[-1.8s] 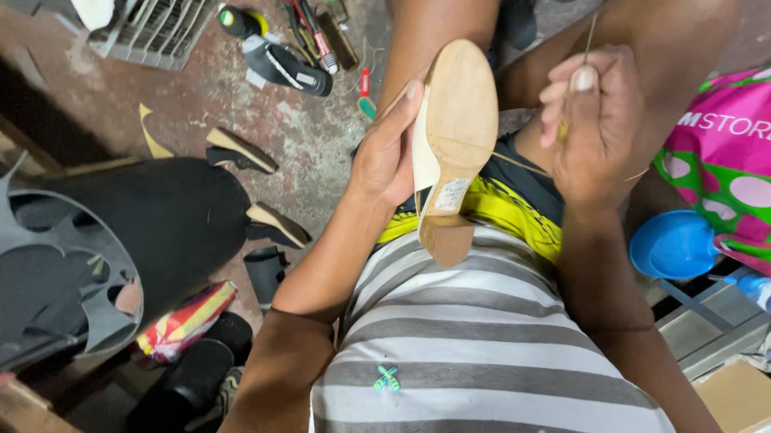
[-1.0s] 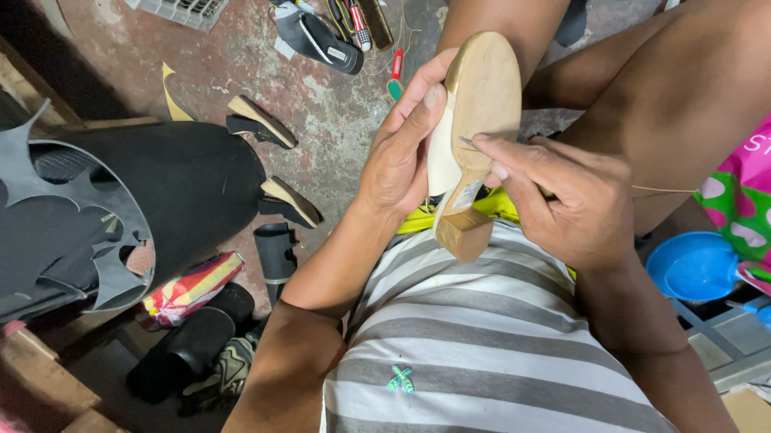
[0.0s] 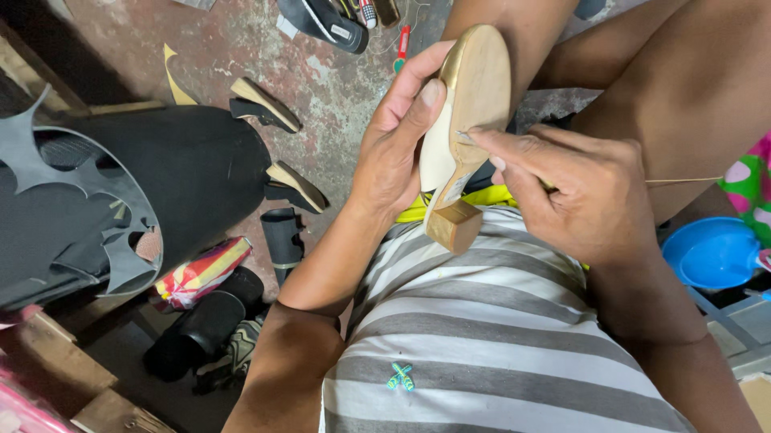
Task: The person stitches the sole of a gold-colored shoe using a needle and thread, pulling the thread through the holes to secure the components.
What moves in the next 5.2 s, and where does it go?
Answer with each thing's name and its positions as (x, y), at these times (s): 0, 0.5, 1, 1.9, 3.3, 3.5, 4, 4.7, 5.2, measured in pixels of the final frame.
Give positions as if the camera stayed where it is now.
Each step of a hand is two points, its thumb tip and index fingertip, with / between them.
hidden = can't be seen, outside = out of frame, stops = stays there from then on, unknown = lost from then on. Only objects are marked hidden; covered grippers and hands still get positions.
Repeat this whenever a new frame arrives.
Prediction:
gold and cream slingback shoe: (464, 137) (461, 135) (479, 126) (471, 113) (506, 129) (500, 136) (482, 152) (537, 133) (516, 138)
stitching awl with wooden handle: (518, 162) (527, 146) (562, 129) (551, 104) (567, 153) (556, 150) (547, 153) (592, 145) (593, 133)
tan stitching thread: (677, 180) (495, 153) (520, 139) (527, 107) hidden hidden hidden (497, 125) (558, 170)
left hand: (433, 91)/(452, 58) (461, 93)/(461, 57) (475, 124)/(471, 116) (472, 117)/(474, 94) (502, 135)/(509, 109) (495, 137)/(502, 116) (487, 137)/(496, 123) (470, 88)/(478, 91) (510, 122)/(524, 122)
right hand: (505, 159)/(480, 125) (522, 138)/(499, 119) (561, 132)/(532, 106) (558, 111)/(530, 86) (572, 170)/(545, 122) (562, 162)/(535, 130) (532, 144)/(521, 130) (582, 138)/(571, 137) (585, 136)/(576, 126)

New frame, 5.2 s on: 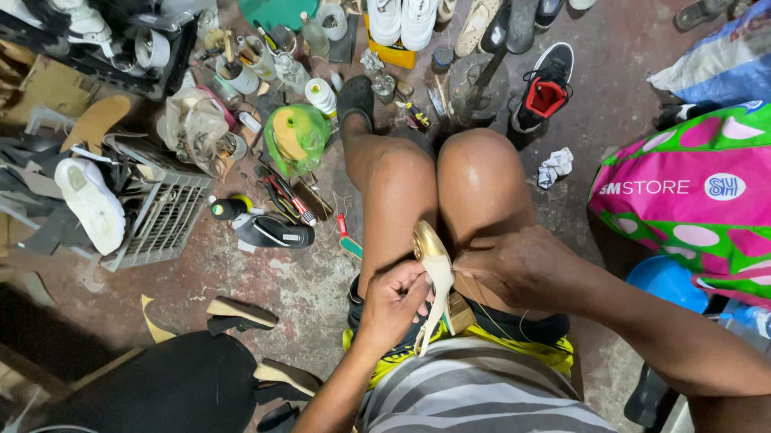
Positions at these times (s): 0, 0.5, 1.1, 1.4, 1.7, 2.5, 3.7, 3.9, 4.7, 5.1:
gold and cream slingback shoe: (437, 284) (437, 284) (439, 281) (441, 281) (443, 278) (454, 261) (459, 287) (453, 285) (458, 304) (467, 299)
stitching awl with wooden handle: (478, 272) (479, 273) (479, 284) (483, 267) (489, 263) (518, 258) (493, 281) (479, 290) (489, 287) (532, 222)
tan stitching thread: (479, 295) (478, 293) (484, 317) (476, 304) (477, 300) (485, 296) (511, 331) (460, 272) (460, 298) (475, 255)
left hand: (426, 276)/(438, 269) (430, 276)/(438, 275) (433, 276)/(437, 276) (436, 275)/(438, 278) (440, 275)/(442, 275) (479, 292)/(461, 266) (453, 274)/(456, 269) (444, 275)/(447, 268) (466, 305)/(479, 255) (456, 288)/(454, 225)
right hand: (473, 277)/(465, 270) (488, 279)/(460, 268) (467, 288)/(471, 274) (464, 277)/(480, 262) (464, 274)/(491, 254) (505, 263)/(515, 256) (471, 300)/(479, 270) (456, 294)/(463, 284) (468, 298)/(472, 287) (446, 278)/(457, 269)

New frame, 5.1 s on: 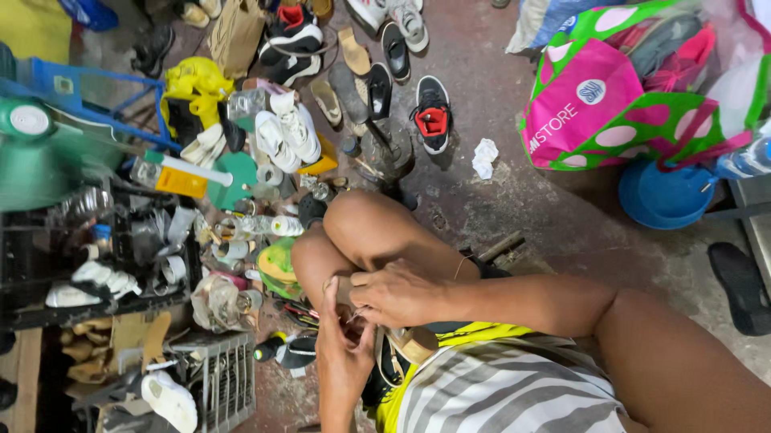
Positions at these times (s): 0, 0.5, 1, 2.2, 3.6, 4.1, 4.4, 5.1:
gold and cream slingback shoe: (383, 325) (384, 327) (360, 340) (380, 328) (378, 327) (388, 327) (388, 324) (371, 334)
stitching awl with wooden handle: (400, 239) (411, 157) hidden (402, 316) (411, 289) (401, 275) (406, 271) (393, 309)
tan stitching thread: (379, 287) (389, 241) (400, 303) (366, 339) (390, 311) (396, 314) (398, 312) (400, 299)
left hand: (374, 321)/(332, 279) (374, 331)/(333, 289) (371, 347)/(326, 311) (331, 355)/(332, 383) (367, 336)/(354, 332) (387, 326)/(365, 337) (385, 326)/(360, 343) (362, 347)/(362, 346)
right hand: (364, 318)/(369, 307) (420, 167)/(415, 156) (425, 254)/(405, 235) (388, 339)/(372, 299) (396, 315)/(410, 302) (395, 281)/(417, 292) (397, 281)/(420, 289) (415, 260)/(413, 263)

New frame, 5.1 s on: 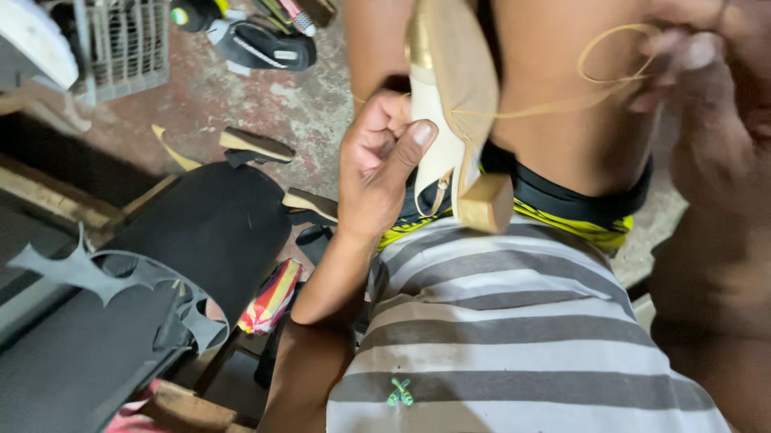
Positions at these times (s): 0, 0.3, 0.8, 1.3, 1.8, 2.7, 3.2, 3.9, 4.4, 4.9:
gold and cream slingback shoe: (455, 118) (454, 140) (440, 125) (445, 121) (449, 123) (451, 103) (453, 111) (470, 123) (465, 139) (469, 145)
stitching awl with wooden handle: (562, 118) (525, 137) (497, 129) (513, 124) (511, 129) (517, 116) (509, 109) (554, 118) stops
tan stitching thread: (566, 102) (610, 73) (625, 56) (614, 53) (631, 59) (369, 99) (370, 107) (410, 126) (438, 148) (379, 132)
left hand: (428, 128)/(426, 125) (413, 141)/(419, 135) (420, 143)/(419, 135) (444, 148)/(439, 125) (455, 158)/(448, 140) (464, 142)/(448, 121) (467, 142)/(448, 129) (352, 130)/(354, 130) (413, 157)/(410, 151) (448, 120)/(466, 111)
right hand: (695, 52)/(649, 49) (524, 138)/(503, 112) (484, 132)/(459, 106) (528, 131)/(485, 96) (532, 142)/(481, 102) (548, 146)/(497, 94) (526, 123)/(489, 91) (550, 123)/(519, 89) (536, 125)/(528, 103) (530, 126)/(518, 108)

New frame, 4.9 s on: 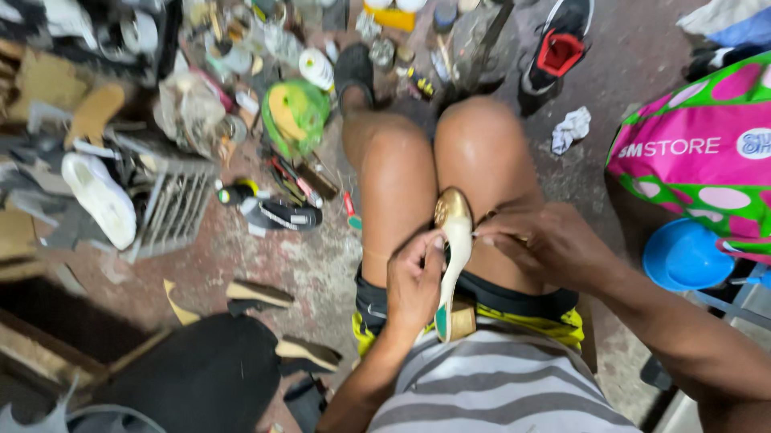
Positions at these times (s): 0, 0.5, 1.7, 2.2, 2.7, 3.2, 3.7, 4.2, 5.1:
gold and cream slingback shoe: (455, 259) (447, 266) (444, 268) (450, 259) (455, 262) (451, 265) (442, 258) (451, 275) (469, 288)
stitching awl with wooden handle: (506, 237) (499, 239) (492, 236) (544, 222) (528, 240) (499, 251) (497, 261) (525, 257) (479, 232)
tan stitching thread: (392, 255) (380, 259) (374, 261) (491, 227) (501, 232) (479, 233) (453, 251) (479, 248) (451, 239)
left hand: (439, 243)/(449, 237) (440, 245)/(449, 241) (442, 245)/(452, 240) (457, 263)/(440, 260) (494, 250)/(487, 233) (459, 238)/(455, 233) (411, 239)/(407, 216) (437, 262)/(457, 237) (468, 273)/(467, 202)
right hand: (492, 243)/(482, 233) (484, 242)/(477, 238) (472, 244)/(494, 228) (526, 229)/(531, 215) (511, 245)/(538, 240) (485, 268)/(498, 248) (471, 261)/(471, 254) (497, 267)/(493, 262) (469, 239)/(468, 228)

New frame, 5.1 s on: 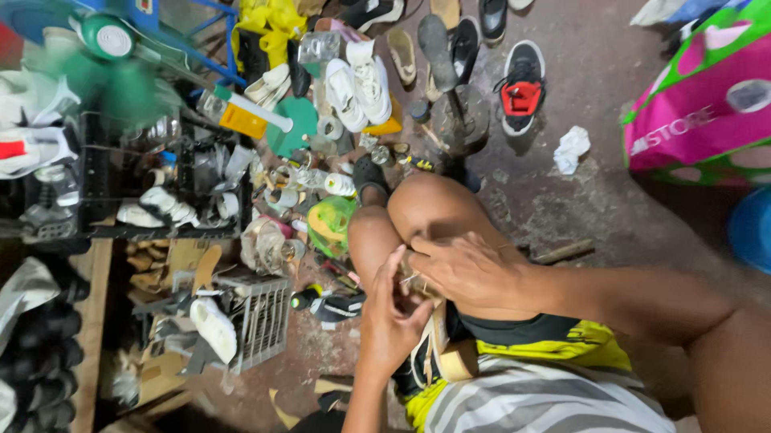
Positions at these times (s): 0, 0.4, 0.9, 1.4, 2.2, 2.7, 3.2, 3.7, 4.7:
gold and cream slingback shoe: (430, 315) (427, 314) (429, 306) (429, 317) (423, 310) (416, 309) (426, 303) (419, 303) (433, 312)
stitching awl with wooden handle: (434, 267) (639, 81) (509, 259) (462, 282) (445, 291) (442, 296) (448, 280) (470, 263) (469, 246)
tan stitching thread: (412, 279) (520, 191) (454, 267) (461, 269) (481, 268) (463, 272) (439, 281) (436, 283) (449, 283)
left hand: (433, 303)/(400, 247) (430, 303)/(397, 243) (427, 294)/(400, 239) (424, 300)/(398, 246) (405, 313)/(397, 330) (398, 310)/(387, 297) (410, 302)/(406, 313) (404, 301)/(394, 291) (421, 311)/(407, 315)
right hand: (426, 275)/(425, 267) (616, 97)/(626, 91) (493, 254)/(480, 222) (457, 294)/(433, 255) (418, 309)/(419, 256) (424, 319)/(421, 256) (430, 312)/(429, 268) (442, 280)/(456, 276) (454, 247)/(463, 259)

